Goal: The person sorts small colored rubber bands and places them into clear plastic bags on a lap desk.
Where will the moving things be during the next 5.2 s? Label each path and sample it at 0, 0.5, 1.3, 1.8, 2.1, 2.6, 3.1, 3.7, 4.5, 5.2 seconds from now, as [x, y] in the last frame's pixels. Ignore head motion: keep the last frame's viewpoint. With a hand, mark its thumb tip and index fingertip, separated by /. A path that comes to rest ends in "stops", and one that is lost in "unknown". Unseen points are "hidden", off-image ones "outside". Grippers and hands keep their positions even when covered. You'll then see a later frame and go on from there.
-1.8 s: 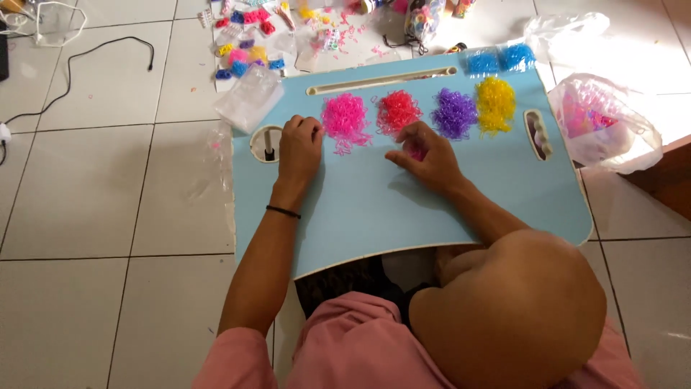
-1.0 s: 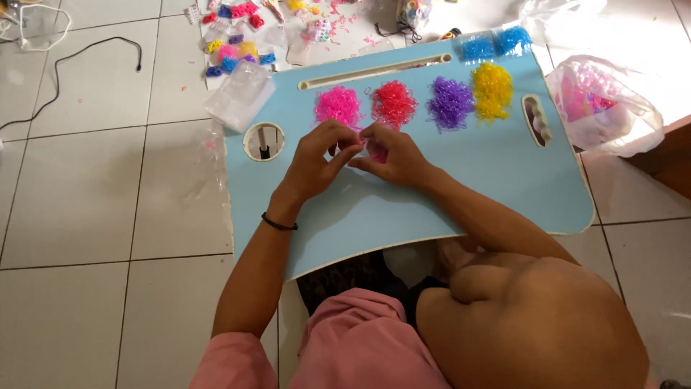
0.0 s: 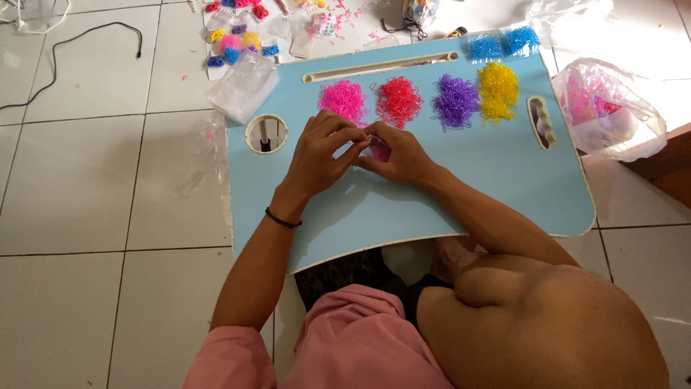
small clear bag of pink rubber bands: [379, 149] [379, 147] [370, 143] [366, 139] [365, 137] [369, 137] [366, 136] stops
left hand: [365, 140]/[371, 135] [364, 135]/[371, 128] [360, 130]/[354, 130] [358, 129]/[350, 131] [352, 126]/[353, 128] [352, 129]/[357, 132] [352, 128]/[350, 125] [316, 101]/[320, 97] [335, 120]/[329, 114] [327, 105]/[325, 102]
right hand: [359, 159]/[362, 138] [357, 156]/[362, 133] [369, 155]/[362, 154] [374, 147]/[373, 155] [376, 146]/[373, 152] [375, 145]/[375, 151] [374, 147]/[369, 143] [376, 143]/[370, 134] stops

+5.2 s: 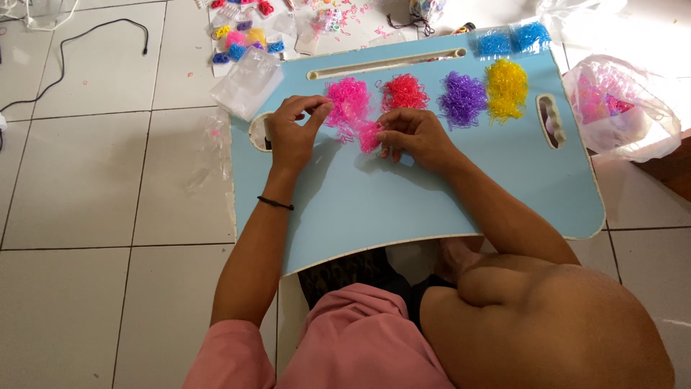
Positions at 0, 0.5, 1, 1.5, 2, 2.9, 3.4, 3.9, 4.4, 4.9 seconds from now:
left hand: [331, 103]/[329, 100] [341, 112]/[344, 110] [342, 116]/[342, 112] [342, 115]/[340, 102] [335, 105]/[339, 94] [323, 99]/[329, 96] [337, 120]/[332, 117] [326, 110]/[323, 109] [334, 103]/[333, 100] [349, 115]/[353, 111]

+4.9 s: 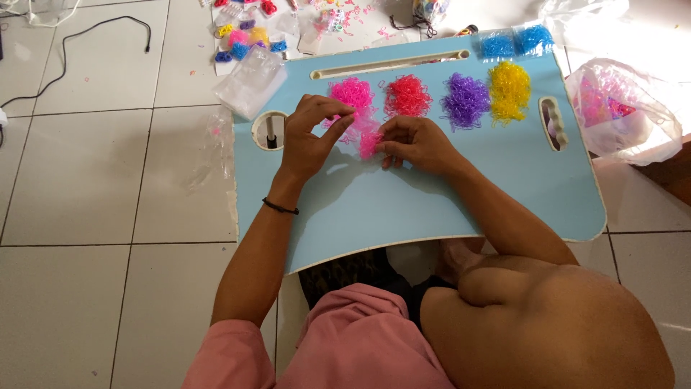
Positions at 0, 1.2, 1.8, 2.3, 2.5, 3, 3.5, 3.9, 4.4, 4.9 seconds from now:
small clear bag of pink rubber bands: [367, 140] [386, 117] [382, 120] [381, 120] [376, 128] [366, 148] [366, 148] [372, 136] [378, 132] [377, 132]
left hand: [352, 114]/[356, 110] [339, 129]/[328, 130] [334, 117]/[324, 117] [331, 114]/[326, 119] [326, 100]/[325, 104] [341, 110]/[340, 109] [349, 122]/[351, 119] [336, 106]/[340, 101] [329, 130]/[330, 114] [331, 123]/[331, 124]
right hand: [384, 150]/[378, 140] [398, 126]/[397, 117] [394, 129]/[393, 121] [393, 129]/[391, 121] [387, 137]/[387, 127] [382, 153]/[377, 145] [383, 154]/[376, 146] [385, 145]/[381, 135] stops

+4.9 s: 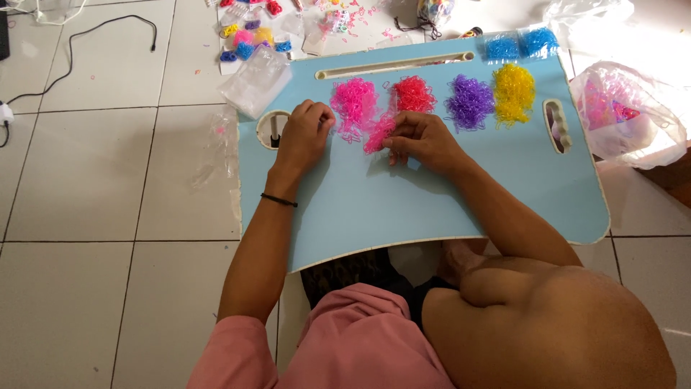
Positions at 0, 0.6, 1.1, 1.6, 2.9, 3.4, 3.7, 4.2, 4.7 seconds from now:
small clear bag of pink rubber bands: [379, 132] [370, 147] [368, 148] [368, 148] [380, 130] stops
left hand: [333, 123]/[332, 123] [337, 108]/[337, 107] [346, 119]/[349, 116] [348, 121]/[353, 116] [353, 141]/[343, 133] [358, 152]/[338, 145] [348, 143]/[329, 113] [343, 134]/[344, 126] [337, 116]/[331, 119]
right hand: [389, 144]/[385, 135] [384, 156]/[379, 148] [383, 157]/[378, 149] [384, 157]/[377, 150] [391, 141]/[388, 134] stops

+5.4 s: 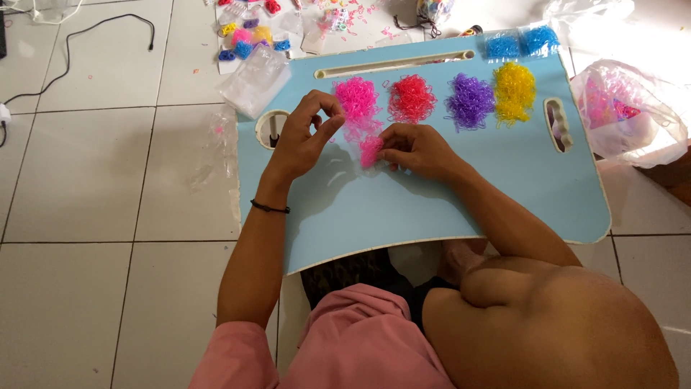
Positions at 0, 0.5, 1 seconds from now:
left hand: [344, 117]/[343, 118] [353, 118]/[354, 116] [353, 120]/[357, 129]

